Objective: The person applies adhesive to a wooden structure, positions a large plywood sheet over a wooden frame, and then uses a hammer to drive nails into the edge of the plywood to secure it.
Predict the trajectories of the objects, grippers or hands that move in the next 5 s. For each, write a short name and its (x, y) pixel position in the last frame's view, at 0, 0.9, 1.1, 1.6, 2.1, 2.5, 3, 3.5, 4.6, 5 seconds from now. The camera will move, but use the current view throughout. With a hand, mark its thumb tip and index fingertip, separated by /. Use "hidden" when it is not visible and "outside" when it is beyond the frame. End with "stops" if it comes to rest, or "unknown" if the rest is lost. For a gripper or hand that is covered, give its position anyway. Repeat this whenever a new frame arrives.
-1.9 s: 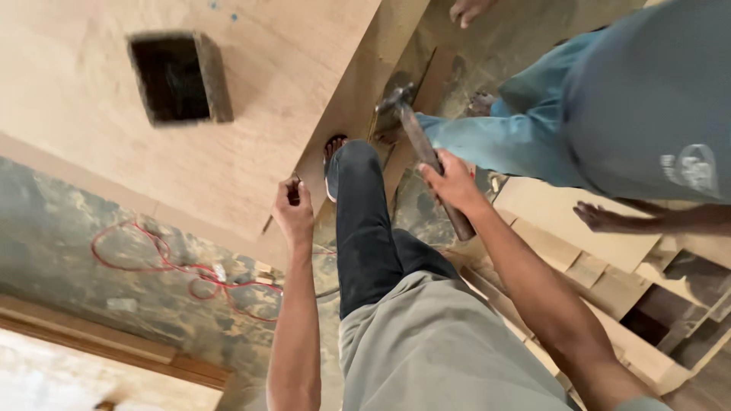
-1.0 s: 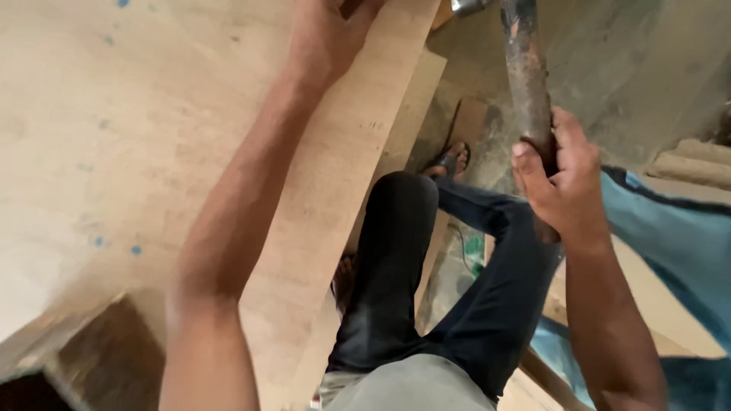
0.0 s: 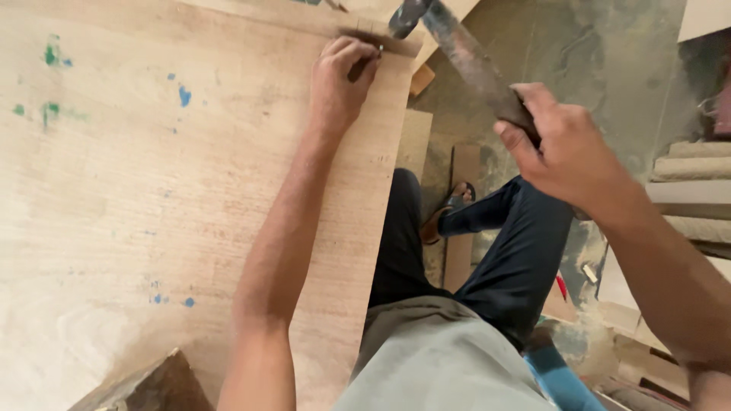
ball-peen hammer with wooden handle: (491, 91) (486, 76) (464, 85) (463, 92) (486, 94) (494, 117) (495, 125) (498, 107) (474, 82) (471, 83)
left hand: (376, 59)/(374, 51) (374, 62)/(373, 51) (375, 63)/(375, 53) (374, 65)/(373, 57) (376, 69)/(375, 61) (398, 161)/(368, 114) (377, 148)/(371, 106) (388, 138)/(366, 95) (357, 100)/(320, 51) (351, 97)/(321, 48)
right hand: (502, 125)/(513, 92) (490, 117)/(511, 98) (479, 120)/(500, 103) (476, 123)/(496, 109) (479, 129)/(495, 111) (482, 139)/(485, 130) (483, 139)/(487, 129) (489, 123)/(498, 87) (483, 104)/(496, 86) (488, 102)/(502, 77)

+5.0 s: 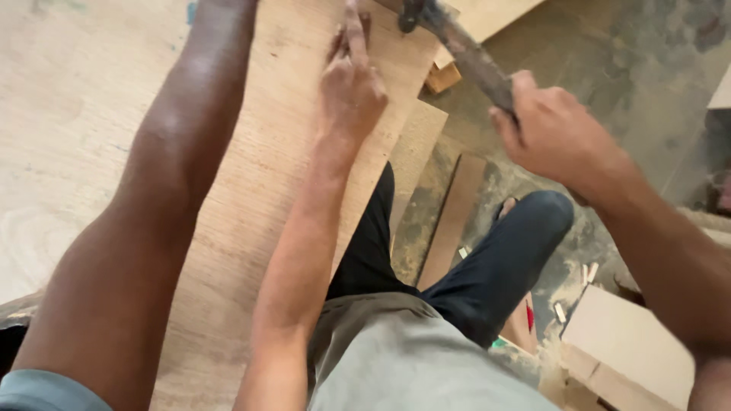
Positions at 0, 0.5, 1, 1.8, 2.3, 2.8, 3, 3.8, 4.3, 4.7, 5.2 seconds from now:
ball-peen hammer with wooden handle: (489, 78) (501, 66) (618, 46) (630, 43) (472, 85) (587, 61) (468, 85) (468, 90) (604, 78) (474, 96) (473, 75)
left hand: (363, 67)/(343, 6) (361, 72)/(338, 6) (359, 69)/(338, 4) (360, 64)/(337, 2) (364, 66)/(340, 6) (364, 66)/(340, 3) (368, 62)/outside (360, 70)/(337, 6) (364, 66)/(341, 6) (365, 65)/(344, 5) (365, 67)/(352, 24)
right hand: (501, 101)/(521, 79) (506, 95)/(528, 74) (552, 78)/(561, 80) (556, 78)/(559, 83) (485, 106)/(505, 87) (527, 107)/(550, 91) (483, 118)/(502, 95) (477, 134)/(492, 113) (498, 116)/(507, 109) (481, 111)/(505, 84) (476, 114)/(495, 91)

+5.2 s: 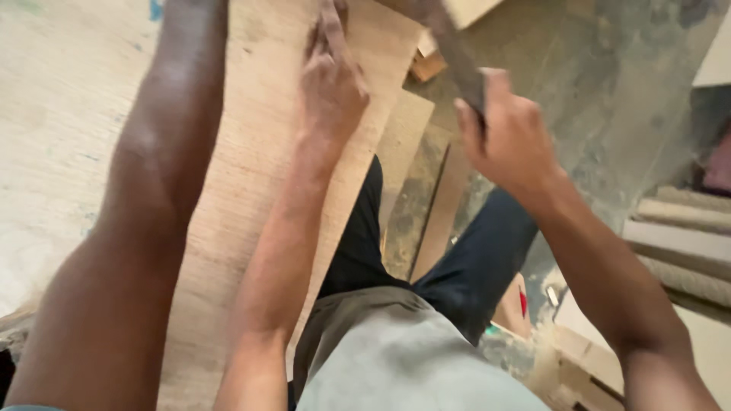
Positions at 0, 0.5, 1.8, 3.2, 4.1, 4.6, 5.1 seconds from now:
ball-peen hammer with wooden handle: (461, 66) (451, 78) (350, 48) outside outside outside outside
square wooden nail box: (9, 348) hidden (50, 371) (89, 242) outside stops
small metal nail: hidden hidden hidden (70, 241) outside outside outside
left hand: (351, 60)/(334, 15) (352, 59)/(344, 29) (30, 327)/(32, 316) (94, 246)/(61, 267) outside outside outside
right hand: (466, 107)/(485, 82) (461, 115)/(478, 94) (322, 74)/(327, 69) (652, 45)/(648, 39) outside outside outside

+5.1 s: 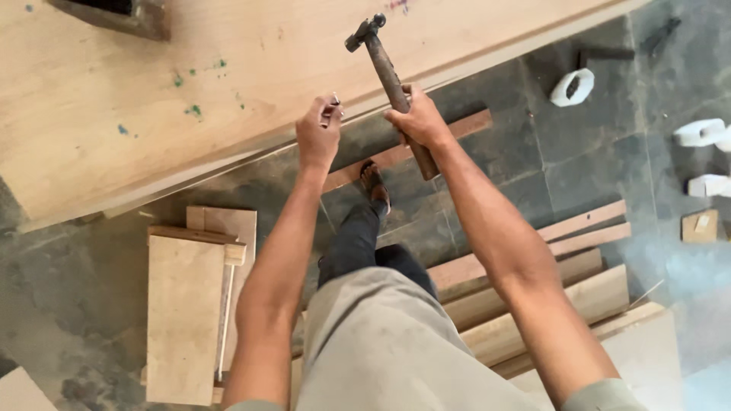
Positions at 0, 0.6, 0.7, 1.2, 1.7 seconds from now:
ball-peen hammer with wooden handle: (394, 89) (410, 51) (413, 52) (414, 43) (419, 49)
small metal nail: (335, 98) (376, 68) (375, 68) (378, 67) (397, 66)
left hand: (338, 109)/(333, 103) (376, 72)/(374, 66) (375, 73)/(373, 67) (378, 68)/(376, 63) (397, 69)/(395, 64)
right hand: (386, 112)/(396, 99) (411, 66)/(415, 51) (412, 65)/(417, 51) (412, 56)/(416, 44) (412, 54)/(419, 53)

